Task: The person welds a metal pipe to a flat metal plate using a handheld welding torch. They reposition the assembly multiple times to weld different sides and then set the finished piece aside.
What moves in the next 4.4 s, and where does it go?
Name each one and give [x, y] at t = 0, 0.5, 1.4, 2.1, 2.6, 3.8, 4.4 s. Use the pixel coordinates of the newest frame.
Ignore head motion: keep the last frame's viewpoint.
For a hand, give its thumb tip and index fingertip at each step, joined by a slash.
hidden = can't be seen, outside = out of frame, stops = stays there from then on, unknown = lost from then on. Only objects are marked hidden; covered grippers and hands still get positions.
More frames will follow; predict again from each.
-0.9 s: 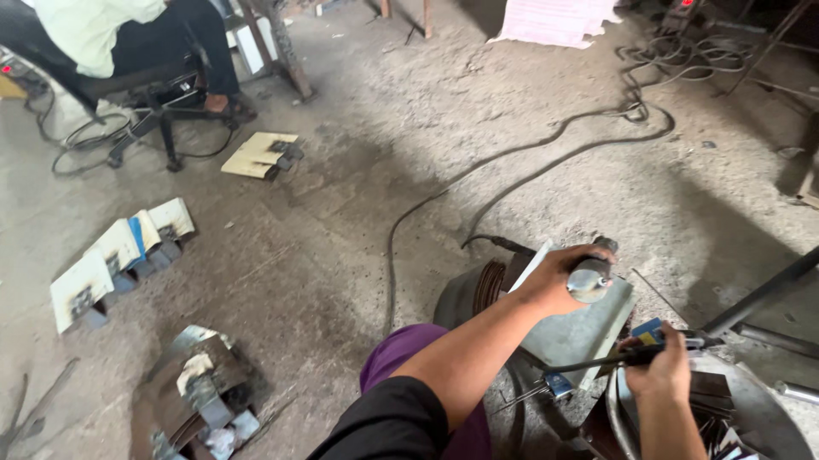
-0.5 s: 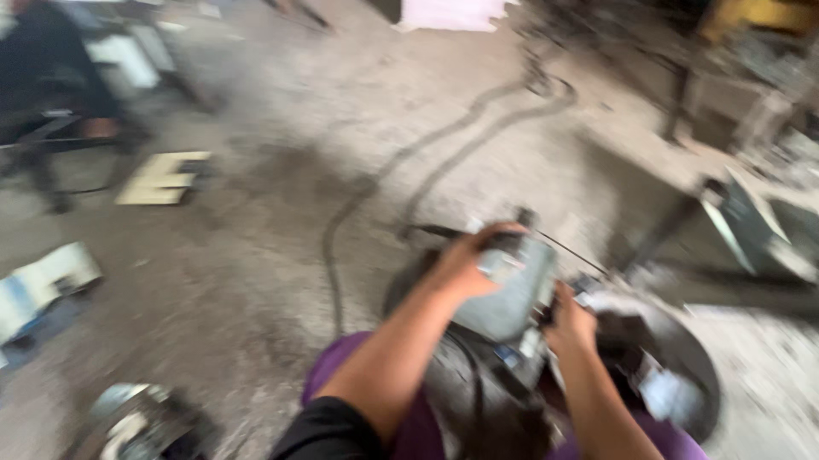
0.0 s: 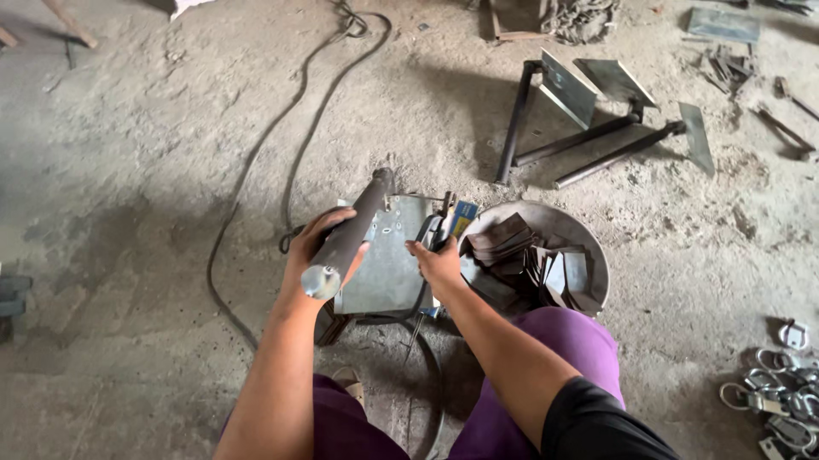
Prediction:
handheld welding torch: [438, 230] [427, 238] [426, 243] [421, 245] [424, 244] stops
left hand: [365, 246]/[350, 215] [362, 250]/[348, 219] [344, 250]/[342, 228] [337, 268]/[337, 241] [287, 268]/[276, 241] [81, 325]/[27, 400] [92, 326]/[43, 394]
right hand: [410, 243]/[430, 242] [402, 256]/[433, 240] [400, 264]/[430, 250] [398, 271]/[427, 251] [398, 270]/[426, 253] stops

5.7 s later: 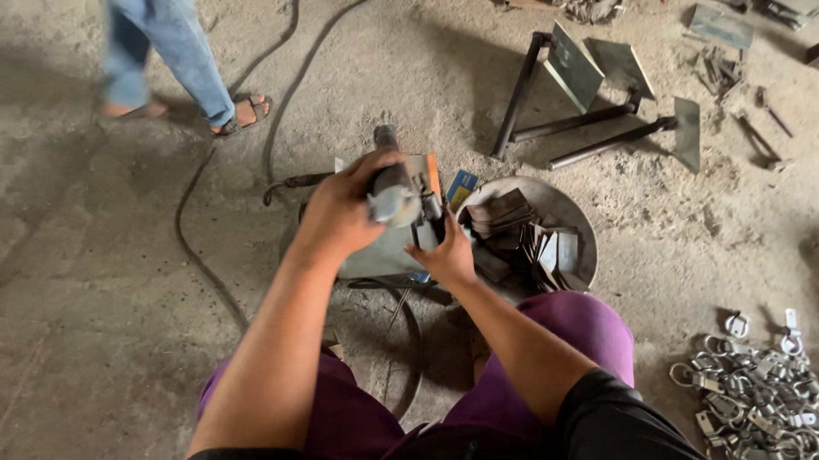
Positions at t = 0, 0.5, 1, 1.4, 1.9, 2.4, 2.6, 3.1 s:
dark metal pipe: [390, 172] [439, 140] [453, 149] stops
flat metal plate: [381, 240] [385, 190] [397, 197] stops
handheld welding torch: [431, 217] [408, 216] [407, 213] [414, 209] stops
left hand: [406, 201]/[405, 158] [474, 169]/[468, 113] [278, 137]/[263, 102] [278, 141]/[264, 112] [279, 144]/[260, 115] stops
right hand: [407, 246]/[442, 207] [422, 249]/[422, 210] [427, 242]/[412, 197] [429, 239]/[415, 193] stops

